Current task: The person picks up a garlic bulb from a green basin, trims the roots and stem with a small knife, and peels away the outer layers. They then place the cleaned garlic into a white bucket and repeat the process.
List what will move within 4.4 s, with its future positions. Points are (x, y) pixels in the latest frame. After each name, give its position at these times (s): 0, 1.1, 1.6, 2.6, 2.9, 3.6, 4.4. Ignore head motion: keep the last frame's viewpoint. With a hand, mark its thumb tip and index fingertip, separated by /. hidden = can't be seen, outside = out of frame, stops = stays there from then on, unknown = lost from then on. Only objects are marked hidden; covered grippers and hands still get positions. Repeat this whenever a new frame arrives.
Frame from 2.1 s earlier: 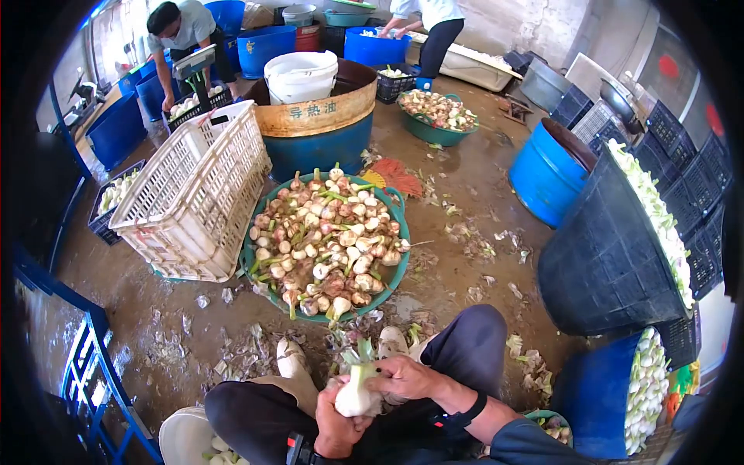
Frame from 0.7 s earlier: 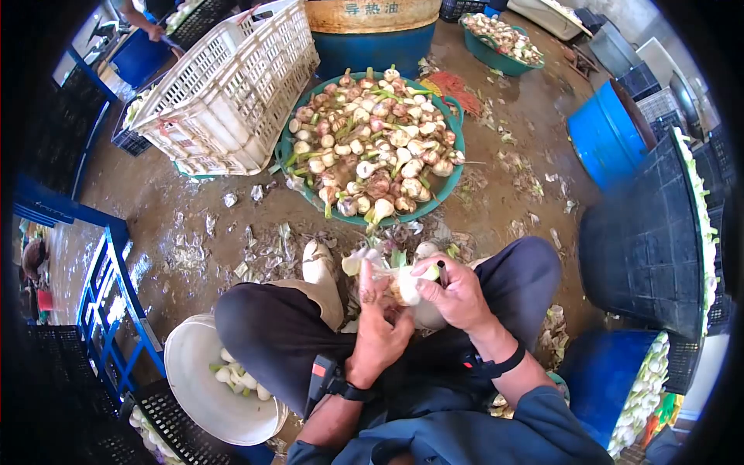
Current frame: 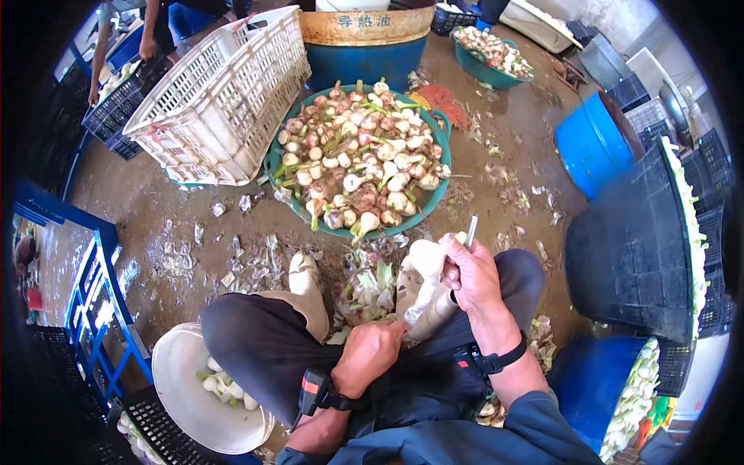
small metal knife: (471, 232) (430, 146) (403, 155) hidden hidden (414, 292) hidden
garlic bulb with stem: (398, 183) (398, 183) (398, 183) (365, 230) (384, 316) (384, 321) (368, 317)
left hand: (399, 336)/(396, 338) (398, 336)/(400, 326) (402, 333)/(398, 320) (358, 290)/(380, 282) (358, 300)/(389, 290) (366, 300)/(384, 304) (345, 301)/(357, 298)
right hand: (450, 237)/(448, 244) (415, 161)/(419, 163) (404, 164)/(407, 163) (382, 243)/(360, 210) (396, 293)/(393, 269) (397, 291)/(402, 294) (386, 292)/(380, 289)

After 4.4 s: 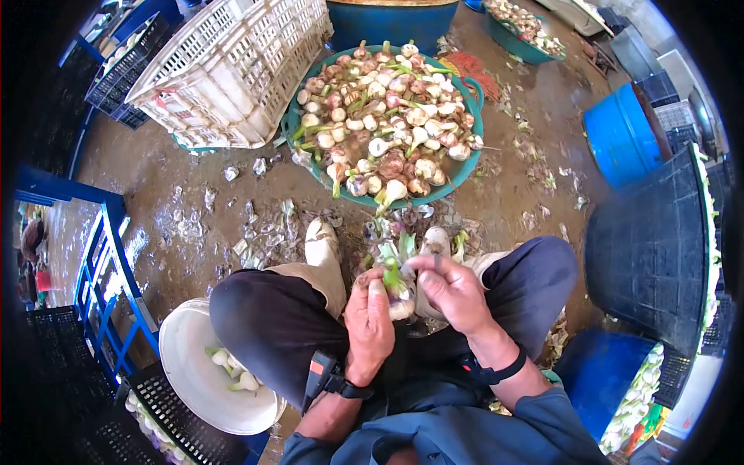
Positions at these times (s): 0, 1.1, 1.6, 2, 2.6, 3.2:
small metal knife: hidden hidden hidden hidden (460, 256) (475, 235)
garlic bulb with stem: (399, 302) hidden hidden (420, 285) (418, 290) (428, 276)
left hand: (374, 283)/(387, 279) (382, 276)/(392, 270) (385, 276)/(413, 285) (412, 293)/(431, 298) (406, 289)/(412, 289) (440, 333)/(430, 323)
right hand: (422, 276)/(414, 271) (425, 271)/(428, 262) (426, 287)/(425, 275) (417, 265)/(425, 249) (430, 271)/(428, 264) (448, 243)/(444, 247)

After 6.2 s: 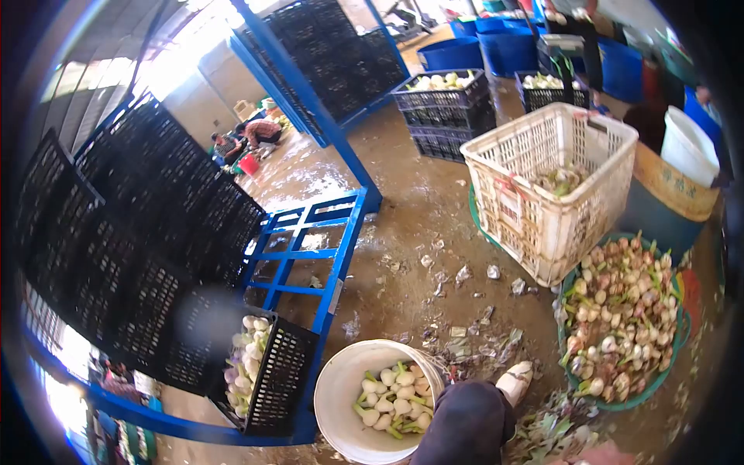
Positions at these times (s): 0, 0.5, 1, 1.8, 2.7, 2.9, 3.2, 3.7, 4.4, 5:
small metal knife: hidden hidden hidden outside (575, 461) outside outside outside outside outside
garlic bulb with stem: hidden hidden hidden outside outside outside (557, 460) (564, 463) outside outside

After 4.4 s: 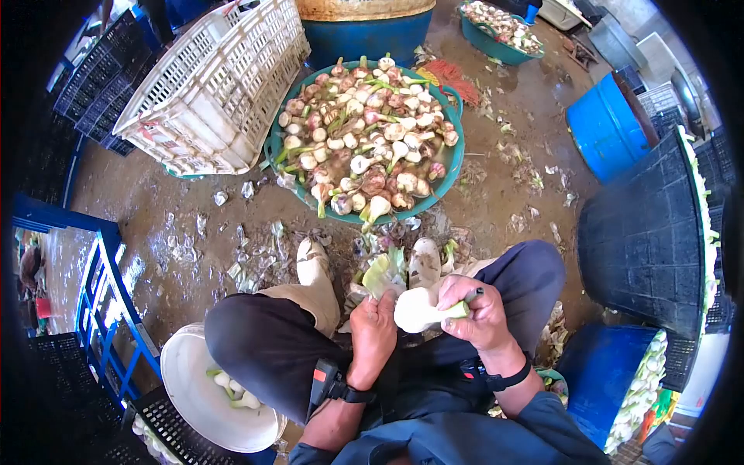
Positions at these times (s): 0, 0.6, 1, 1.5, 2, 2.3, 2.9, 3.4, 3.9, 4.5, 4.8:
small metal knife: (472, 296) (493, 281) (448, 269) (444, 263) (462, 259) (477, 249) (453, 253) (439, 263) (424, 276) (459, 230) (356, 237)
garlic bulb with stem: (416, 310) (441, 300) (411, 297) (421, 307) (432, 313) (451, 305) (433, 309) (429, 314) (438, 327) (433, 278) (337, 327)
left hand: (388, 292)/(391, 303) (409, 317)/(396, 290) (408, 311)/(400, 295) (411, 316)/(406, 313) (403, 311)/(399, 317) (405, 311)/(400, 309) (433, 334)/(409, 312) (423, 333)/(413, 318) (433, 348)/(418, 340) (448, 376)/(436, 364) (438, 355)/(428, 347)
right hand: (446, 325)/(448, 309) (478, 317)/(471, 302) (427, 286)/(426, 276) (428, 282)/(428, 286) (453, 274)/(447, 278) (479, 266)/(460, 272) (442, 277)/(431, 273) (429, 291)/(421, 281) (428, 302)/(415, 297) (453, 243)/(444, 241) (360, 293)/(347, 271)

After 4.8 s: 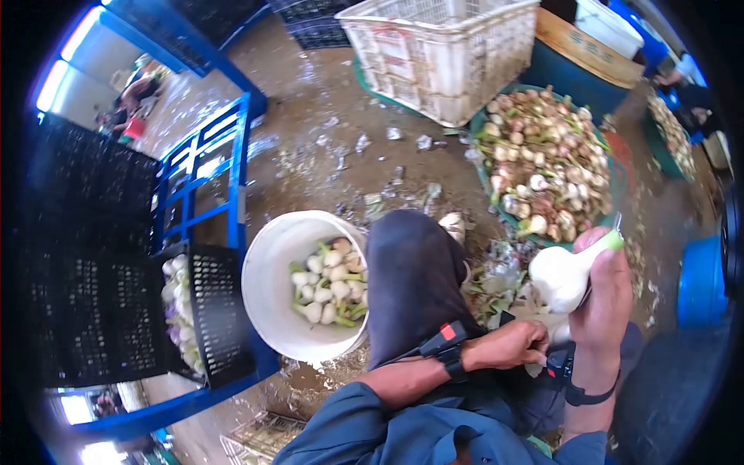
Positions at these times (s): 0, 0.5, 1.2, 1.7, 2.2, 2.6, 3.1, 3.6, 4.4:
small metal knife: (617, 223) (646, 222) (593, 227) (595, 244) (598, 270) (599, 300) (572, 315) (574, 323) (572, 295)
garlic bulb with brownish skin: (572, 232) (572, 232) (572, 232) (573, 228) (558, 291) (546, 300) (537, 312) (536, 320) (545, 291)
left hand: (541, 362)/(537, 351) (539, 336)/(534, 333) (543, 321)/(545, 313) (549, 310)/(549, 303) (543, 278)/(550, 281) (547, 291)/(547, 285) (534, 285)/(539, 299) (540, 296)/(541, 301) (546, 290)/(538, 276)
right hand: (606, 256)/(588, 242) (642, 212)/(638, 215) (596, 240)/(594, 223) (578, 233)/(575, 219) (587, 297)/(580, 262) (615, 281)/(597, 297) (563, 311)/(566, 310) (568, 321)/(571, 321) (557, 291)/(553, 302)

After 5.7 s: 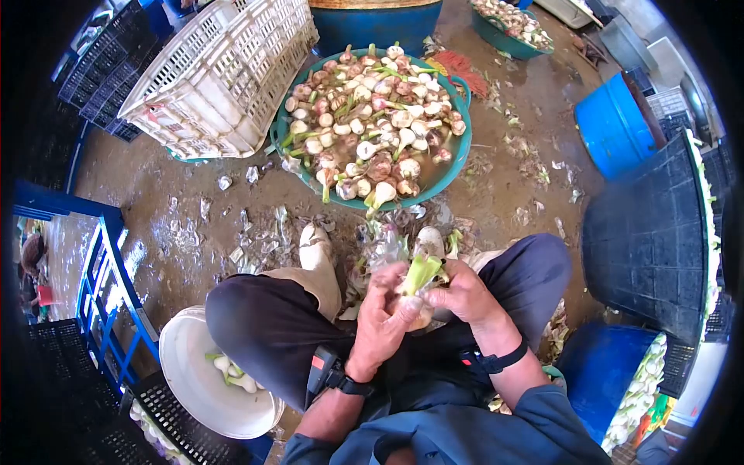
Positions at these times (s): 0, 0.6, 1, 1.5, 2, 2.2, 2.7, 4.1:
small metal knife: hidden hidden hidden (474, 234) (451, 248) (477, 234) hidden (499, 133)
garlic bulb with brownish skin: (413, 306) (410, 311) (425, 270) (424, 265) (416, 274) (430, 271) (470, 240) hidden
left hand: (416, 299)/(399, 268) (395, 287)/(399, 283) (429, 315)/(427, 314) (415, 298)/(406, 274) (416, 295)/(411, 290) (425, 305)/(422, 303) (419, 316)/(411, 313) (419, 315)/(410, 311)
right hand: (425, 292)/(413, 272) (422, 285)/(414, 274) (449, 230)/(442, 238) (436, 239)/(442, 234) (415, 263)/(428, 252) (436, 241)/(447, 238) (501, 194)/(490, 214) (490, 149)/(488, 144)

